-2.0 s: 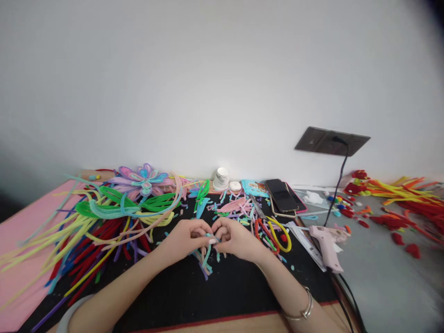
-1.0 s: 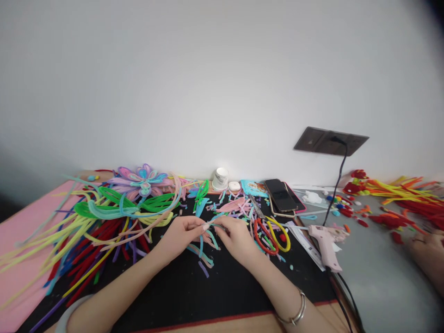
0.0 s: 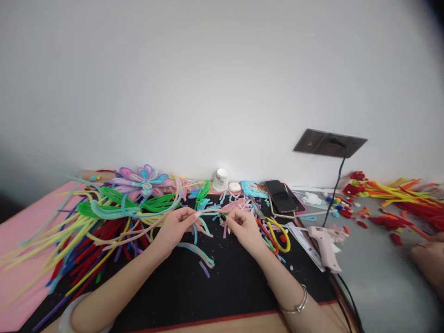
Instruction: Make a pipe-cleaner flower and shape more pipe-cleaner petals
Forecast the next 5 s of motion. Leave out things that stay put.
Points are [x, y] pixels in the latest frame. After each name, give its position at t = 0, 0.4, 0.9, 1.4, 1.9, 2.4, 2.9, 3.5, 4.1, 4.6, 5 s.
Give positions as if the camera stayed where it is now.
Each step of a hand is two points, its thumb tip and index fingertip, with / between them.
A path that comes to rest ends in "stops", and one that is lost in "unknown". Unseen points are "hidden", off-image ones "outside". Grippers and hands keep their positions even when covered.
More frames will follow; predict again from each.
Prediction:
light blue and pastel pipe-cleaner petal: [208, 215] [212, 220] [211, 220] [212, 220] [214, 224] [213, 225] [212, 222] [212, 225] [211, 219] stops
left hand: [202, 213]/[200, 221] [208, 221]/[207, 227] [208, 222]/[204, 229] [208, 221]/[204, 226] [211, 226]/[210, 229] [211, 227]/[207, 232] [208, 222]/[203, 228] [209, 228]/[202, 236] [206, 220]/[201, 228] stops
right hand: [224, 219]/[229, 227] [214, 231]/[211, 233] [216, 228]/[214, 236] [225, 218]/[226, 217] [221, 221]/[223, 224] [222, 221]/[226, 225] [217, 230]/[218, 232] [221, 221]/[225, 229] [218, 227]/[219, 232] [219, 225]/[222, 231] [218, 231]/[217, 228]

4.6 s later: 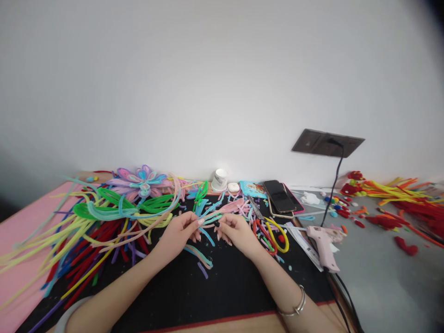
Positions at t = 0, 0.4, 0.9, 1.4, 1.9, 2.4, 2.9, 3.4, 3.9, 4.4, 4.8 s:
light blue and pastel pipe-cleaner petal: [210, 219] [208, 218] [211, 221] [212, 223] [213, 225] [213, 224] [211, 219] [211, 221] [210, 217] [212, 219] [213, 229]
left hand: [205, 220]/[198, 230] [204, 219]/[198, 228] [207, 226]/[204, 230] [208, 229]/[202, 239] [209, 229]/[204, 237] [208, 226]/[203, 234] [205, 221]/[200, 229] [207, 225]/[201, 234] [206, 220]/[199, 230] [207, 223]/[201, 233] [211, 233]/[205, 243]
right hand: [217, 225]/[220, 231] [216, 231]/[215, 228] [220, 219]/[225, 223] [220, 219]/[224, 221] [220, 218]/[225, 223] [221, 216]/[226, 223] [221, 220]/[224, 225] [221, 220]/[225, 227] [218, 222]/[221, 224] [219, 220]/[220, 228] [218, 227]/[216, 220]

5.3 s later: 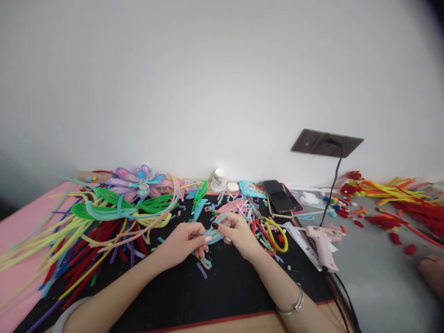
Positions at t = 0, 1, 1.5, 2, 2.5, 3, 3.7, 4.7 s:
light blue and pastel pipe-cleaner petal: [214, 235] [210, 236] [208, 236] [206, 230] [207, 235] stops
left hand: [211, 237]/[205, 246] [212, 238]/[206, 253] [212, 238]/[202, 253] [207, 228]/[203, 245] [210, 236]/[207, 253] [211, 237]/[204, 256] [211, 239]/[206, 260] [207, 237]/[204, 251]
right hand: [216, 226]/[215, 226] [213, 228]/[214, 232] [211, 231]/[214, 233] [209, 232]/[214, 235] [210, 232]/[212, 236] [209, 232]/[215, 243] [212, 230]/[224, 243] [211, 229]/[219, 243]

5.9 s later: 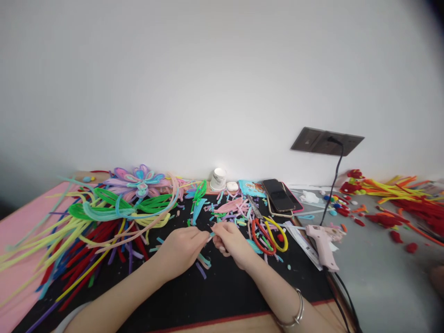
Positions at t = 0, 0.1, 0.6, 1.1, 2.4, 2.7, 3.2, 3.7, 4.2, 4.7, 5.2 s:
light blue and pastel pipe-cleaner petal: [210, 236] [210, 236] [210, 238] [205, 246] [209, 233] [201, 226] [201, 222] [199, 217] [196, 214] [202, 224] [203, 227]
red and yellow handled scissors: [265, 231] [265, 231] [265, 231] [265, 231] [265, 231] [265, 231] [266, 231] [275, 217] [243, 246] [237, 250] [239, 251]
left hand: [205, 238]/[204, 245] [205, 239]/[204, 245] [209, 238]/[204, 256] [212, 239]/[209, 256] [208, 234]/[206, 248] [203, 218]/[211, 223] [208, 224]/[211, 220] [203, 218]/[206, 224] [198, 215]/[200, 226] [205, 222]/[204, 234] [205, 224]/[204, 237]
right hand: [212, 224]/[217, 237] [211, 226]/[217, 238] [214, 231]/[221, 243] [215, 227]/[220, 244] [217, 223]/[219, 240] [258, 220]/[256, 221] [273, 232]/[273, 229] [265, 219]/[274, 221] [235, 248]/[244, 254] [227, 253]/[242, 258] [229, 252]/[246, 260]

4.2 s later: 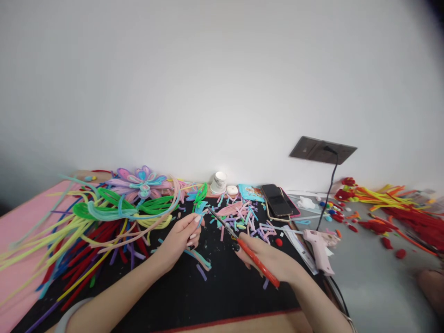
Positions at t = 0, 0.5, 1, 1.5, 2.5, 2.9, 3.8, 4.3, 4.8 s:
light blue and pastel pipe-cleaner petal: [199, 216] [204, 226] [205, 229] [205, 231] [211, 240] [209, 232] [209, 234] stops
red and yellow handled scissors: [246, 248] [241, 251] [242, 253] [241, 258] [262, 238] stops
left hand: [200, 218]/[202, 228] [207, 224]/[207, 236] [208, 226]/[206, 239] [208, 228]/[205, 240] [215, 241]/[216, 235] [210, 224]/[208, 232] [212, 231]/[206, 244] [208, 228]/[201, 244] [208, 231]/[198, 245]
right hand: [237, 250]/[246, 257] [230, 255]/[243, 260] [231, 254]/[248, 262] [227, 258]/[246, 268] [242, 232]/[240, 232] [221, 230]/[225, 243] [218, 233]/[221, 246] stops

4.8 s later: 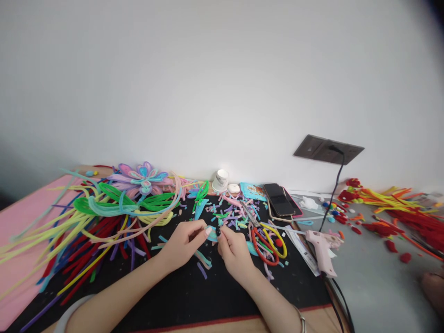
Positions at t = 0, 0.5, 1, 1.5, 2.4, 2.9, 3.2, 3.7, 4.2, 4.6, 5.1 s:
light blue and pastel pipe-cleaner petal: [212, 234] [210, 235] [190, 224] [186, 214] stops
bunch of short blue, green and pink pipe cleaners: [200, 255] [200, 255] [200, 255] [192, 250] [207, 233] [207, 235] [205, 235] [205, 234] [204, 235] [220, 223] [205, 234]
left hand: [210, 229]/[199, 243] [208, 230]/[196, 245] [187, 207]/[188, 220] [182, 204]/[184, 215] [209, 227]/[203, 241] [208, 224]/[203, 237] [208, 224]/[201, 238] [207, 222]/[200, 239] [208, 225]/[201, 241] [206, 224]/[188, 239] [207, 221]/[204, 231]
right hand: [219, 234]/[225, 246] [218, 233]/[221, 246] [198, 220]/[201, 229] [195, 249]/[196, 249] [216, 237]/[217, 244] [224, 224]/[220, 223] [230, 220]/[226, 215] [214, 238]/[210, 239] [214, 240]/[212, 243] [220, 225]/[222, 229] [210, 244]/[210, 245]

